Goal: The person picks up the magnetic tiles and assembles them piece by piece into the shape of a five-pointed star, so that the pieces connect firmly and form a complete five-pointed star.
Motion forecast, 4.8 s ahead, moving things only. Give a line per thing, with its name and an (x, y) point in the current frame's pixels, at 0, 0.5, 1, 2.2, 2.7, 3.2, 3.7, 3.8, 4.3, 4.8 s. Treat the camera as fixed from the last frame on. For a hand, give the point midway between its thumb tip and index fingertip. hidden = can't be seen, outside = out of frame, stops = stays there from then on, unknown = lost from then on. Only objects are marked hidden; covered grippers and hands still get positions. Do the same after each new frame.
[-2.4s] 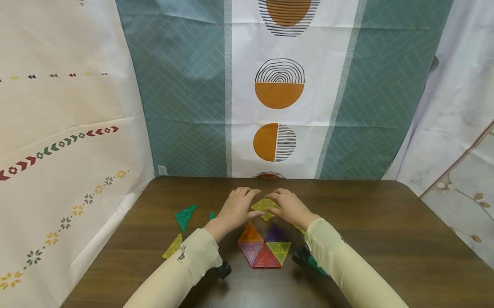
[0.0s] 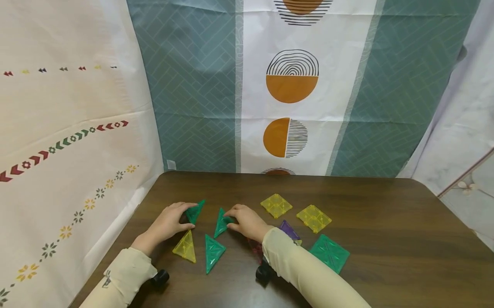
green triangle tile: (195, 211) (197, 212) (201, 212) (215, 216) (218, 217) stops
left hand: (193, 216) (195, 216) (201, 217) (214, 220) (217, 222) (218, 223) (217, 219) (216, 218) (209, 223) (201, 237)

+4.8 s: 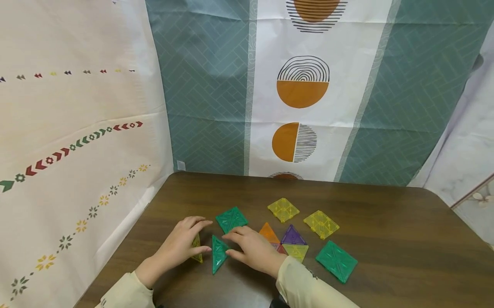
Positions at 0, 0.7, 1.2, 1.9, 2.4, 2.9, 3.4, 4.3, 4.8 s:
yellow triangle tile: (197, 249) (196, 249) (197, 250) (205, 254) (212, 257) (218, 260) (222, 262) (230, 259) (230, 259)
green triangle tile: (219, 254) (218, 254) (219, 253) (225, 255) (230, 258) (233, 259) (235, 261) (241, 265) (241, 265)
left hand: (209, 237) (204, 248) (205, 249) (213, 254) (220, 258) (227, 261) (231, 263) (247, 241) (266, 236)
right hand: (221, 246) (221, 261) (221, 262) (226, 264) (231, 266) (235, 267) (236, 269) (258, 248) (276, 239)

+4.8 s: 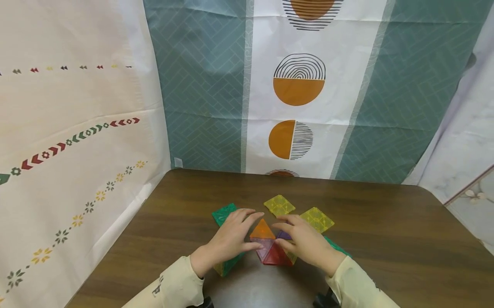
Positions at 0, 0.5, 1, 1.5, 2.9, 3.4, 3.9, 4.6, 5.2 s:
left hand: (261, 232) (268, 238) (269, 246) (269, 245) (270, 244) (266, 236) (254, 228) (256, 231) (254, 225)
right hand: (271, 235) (285, 234) (289, 240) (293, 237) (294, 238) (297, 236) (295, 237) (295, 238) (299, 229)

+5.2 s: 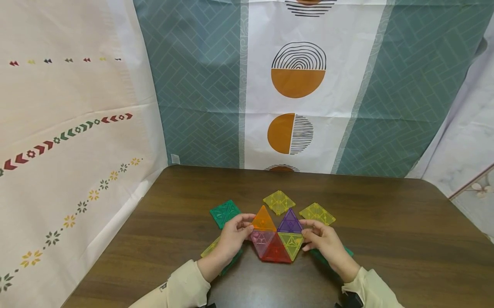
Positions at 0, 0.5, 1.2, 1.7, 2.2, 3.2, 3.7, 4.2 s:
multicolored five-triangle tile assembly: (276, 237) (277, 237) (277, 240) (278, 244) stops
left hand: (252, 223) (253, 222) (255, 225) (259, 229) (265, 232) (269, 239) (268, 239) (269, 247)
right hand: (299, 227) (300, 225) (297, 227) (294, 229) (294, 230) (289, 234) (288, 237) (286, 241)

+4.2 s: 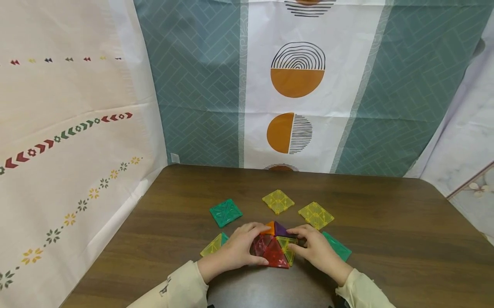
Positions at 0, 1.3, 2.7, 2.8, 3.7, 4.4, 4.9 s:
multicolored five-triangle tile assembly: (274, 244) (275, 235) (275, 225) stops
left hand: (268, 245) (264, 237) (264, 226) (262, 223) (230, 208) (222, 215) (225, 211)
right hand: (285, 239) (280, 235) (281, 224) (280, 221) (256, 202) (235, 212) (236, 208)

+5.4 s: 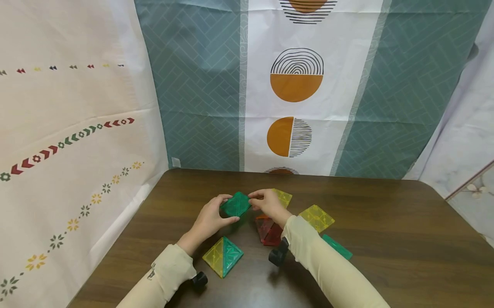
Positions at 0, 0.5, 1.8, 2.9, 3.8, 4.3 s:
green triangle tile: (233, 204) (247, 202) (260, 211) stops
green triangle tile: (242, 206) (255, 200) (268, 205) (269, 211) stops
left hand: (233, 208) (237, 198) (252, 205) (265, 192) (274, 190) (271, 189)
right hand: (246, 199) (257, 192) (267, 201) (282, 193) (290, 196) (292, 196)

